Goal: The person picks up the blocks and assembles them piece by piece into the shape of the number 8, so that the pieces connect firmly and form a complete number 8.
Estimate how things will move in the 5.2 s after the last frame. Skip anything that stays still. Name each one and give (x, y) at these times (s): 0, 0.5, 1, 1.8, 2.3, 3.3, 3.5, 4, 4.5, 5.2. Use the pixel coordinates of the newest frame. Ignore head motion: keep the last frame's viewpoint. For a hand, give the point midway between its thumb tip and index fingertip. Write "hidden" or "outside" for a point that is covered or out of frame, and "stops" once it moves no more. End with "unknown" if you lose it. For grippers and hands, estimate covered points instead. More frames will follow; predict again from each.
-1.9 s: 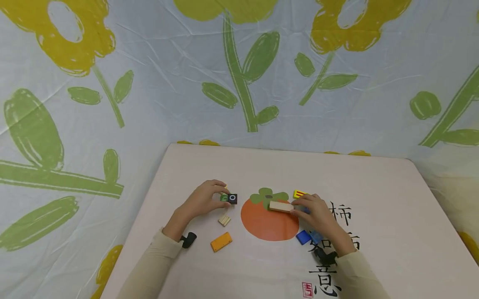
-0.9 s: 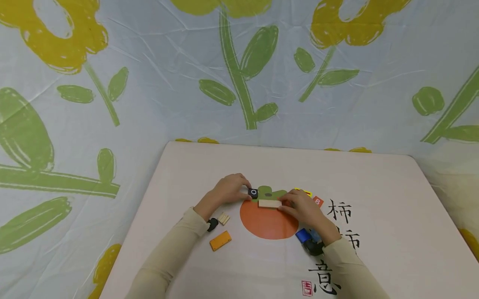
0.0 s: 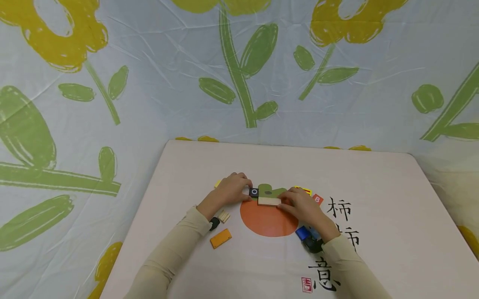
small square wooden block: (224, 217) (224, 217) (224, 217) (224, 217) (224, 217) (254, 208) stops
left hand: (253, 195) (253, 195) (243, 197) (222, 217) (222, 218) (254, 209) stops

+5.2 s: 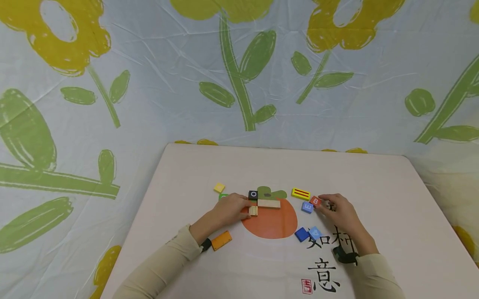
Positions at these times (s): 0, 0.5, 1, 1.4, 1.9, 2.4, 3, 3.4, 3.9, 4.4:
red block with letter B: (315, 202) (316, 201) (296, 194) (286, 196) stops
right hand: (320, 203) (320, 204) (301, 198) (290, 198) (288, 198) (288, 197) (305, 203) (315, 212) stops

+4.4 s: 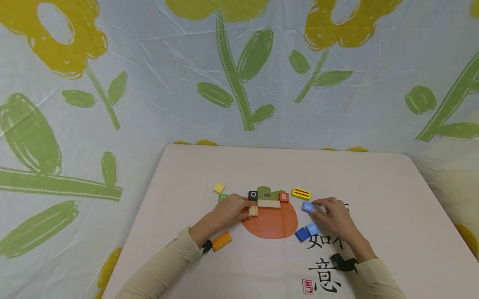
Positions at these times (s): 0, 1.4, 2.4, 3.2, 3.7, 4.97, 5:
light blue block with letter E: (308, 207) (285, 213) stops
green block with letter D: (222, 197) (222, 197) (222, 197) (222, 199) (226, 203) (250, 222) (250, 222)
left hand: (254, 214) (253, 213) (233, 200) (222, 201) (226, 206) (248, 227) (249, 227)
right hand: (314, 210) (290, 215) stops

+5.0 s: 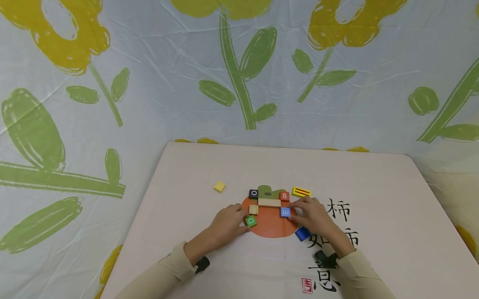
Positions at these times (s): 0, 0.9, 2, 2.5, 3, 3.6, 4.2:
light blue square letter block: hidden hidden (313, 228) (314, 226) (296, 222) (287, 224) (287, 224)
right hand: (290, 215) (291, 214) (317, 228) (318, 228) (300, 226) (291, 229) (291, 228)

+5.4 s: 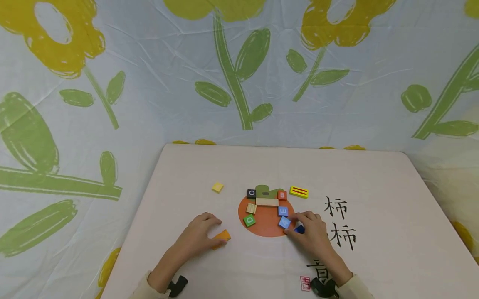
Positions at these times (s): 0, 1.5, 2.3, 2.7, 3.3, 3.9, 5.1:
orange rectangular block: (221, 238) (267, 222) stops
left hand: (225, 234) (264, 225) (266, 228) (261, 225) (245, 227) (248, 226) (249, 225)

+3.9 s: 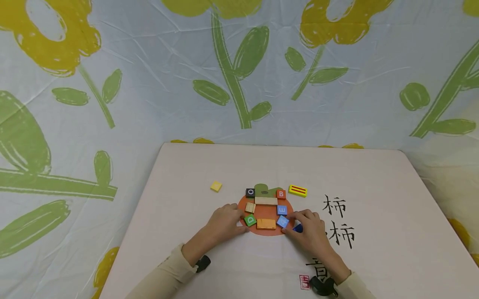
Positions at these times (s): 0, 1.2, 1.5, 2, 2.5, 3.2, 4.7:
dark blue square block: (298, 228) (298, 228) (298, 228) (299, 231) (302, 203) (279, 181) (279, 185)
left hand: (247, 226) (248, 225) (248, 226) (248, 226) (249, 226) (248, 227) (234, 211)
right hand: (286, 226) (286, 226) (296, 226) (302, 232) (306, 205) (282, 181) (282, 185)

